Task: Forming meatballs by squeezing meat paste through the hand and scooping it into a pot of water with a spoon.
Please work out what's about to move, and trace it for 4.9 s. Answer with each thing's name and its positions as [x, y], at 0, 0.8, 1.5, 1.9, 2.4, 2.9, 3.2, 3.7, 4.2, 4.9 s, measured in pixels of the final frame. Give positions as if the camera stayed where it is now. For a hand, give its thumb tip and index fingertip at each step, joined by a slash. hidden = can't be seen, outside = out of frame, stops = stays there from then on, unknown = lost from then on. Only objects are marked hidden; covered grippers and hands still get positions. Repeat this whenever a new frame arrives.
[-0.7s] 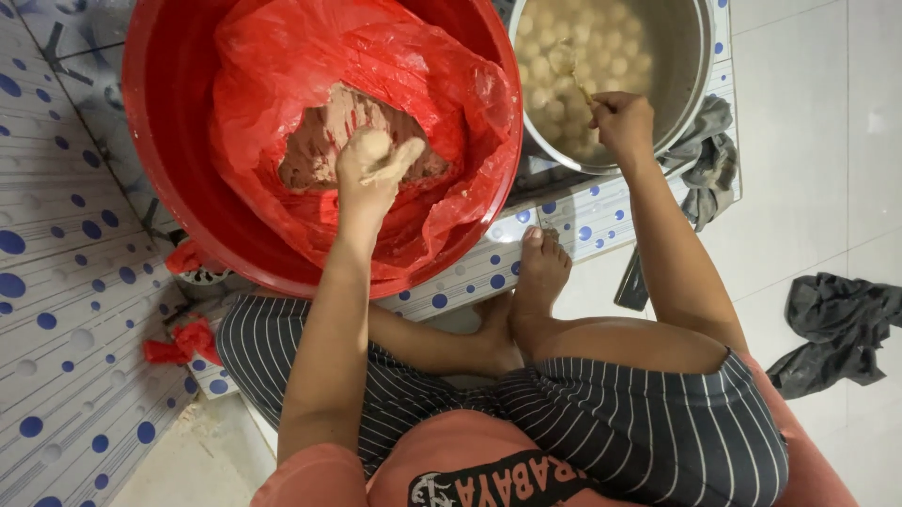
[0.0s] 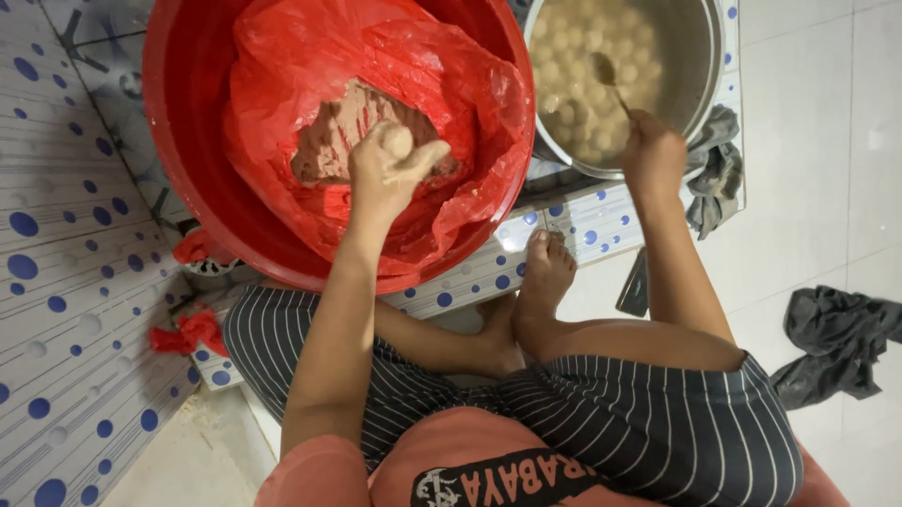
metal spoon: [613, 89] [559, 86] [445, 146] [470, 173] [608, 63] [454, 165] [437, 179] [429, 175] [423, 197] [435, 169]
raw meatball: [397, 141] [403, 138] [411, 149] [444, 154] hidden hidden hidden hidden hidden hidden
left hand: [422, 146]/[405, 154] [455, 153]/[429, 139] [444, 154]/[437, 142] [429, 160]/[420, 153] [421, 146]/[407, 152] [426, 121]/[407, 131] [386, 114]/[367, 131] [374, 109]/[396, 107] [348, 111]/[400, 108] [388, 120]/[412, 133]
right hand: [633, 123]/[626, 115] [593, 131]/[585, 122] [508, 186]/[489, 171] [517, 195]/[507, 189] [619, 100]/[617, 95] [489, 193]/[482, 188] [474, 205]/[464, 198] [482, 202]/[462, 182] [476, 208]/[464, 201] [504, 182]/[483, 172]

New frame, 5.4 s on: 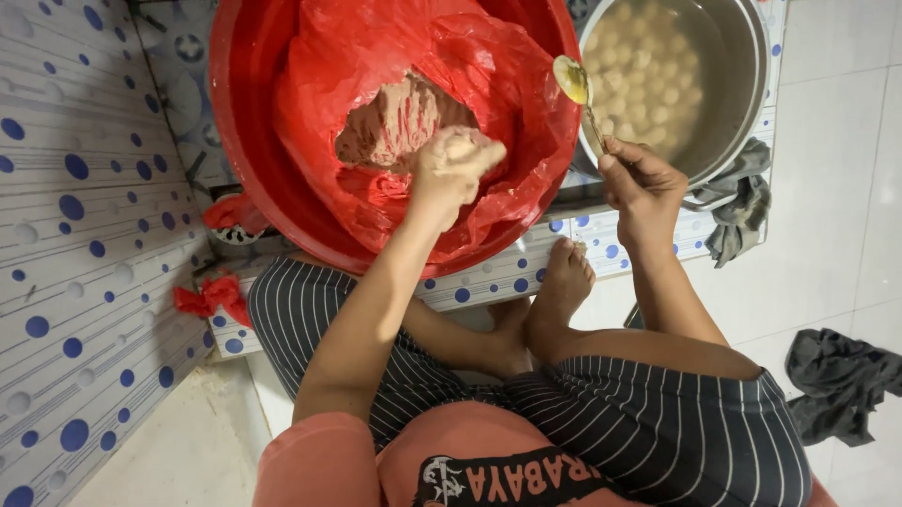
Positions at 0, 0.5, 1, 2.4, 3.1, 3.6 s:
metal spoon: [584, 104] [599, 102] [594, 105] [519, 132] [522, 176] [705, 68]
raw meatball: [459, 146] [461, 150] [463, 153] [467, 148] [500, 155] [696, 42]
left hand: [484, 149]/[470, 141] [479, 152]/[479, 147] [488, 160]/[480, 135] [497, 157]/[485, 147] [467, 165]/[464, 160] [449, 157]/[452, 155]
right hand: [601, 158]/[608, 142] [614, 155]/[620, 140] [611, 156]/[616, 141] [563, 176]/[555, 166] [563, 202]/[555, 197] [705, 108]/[697, 93]

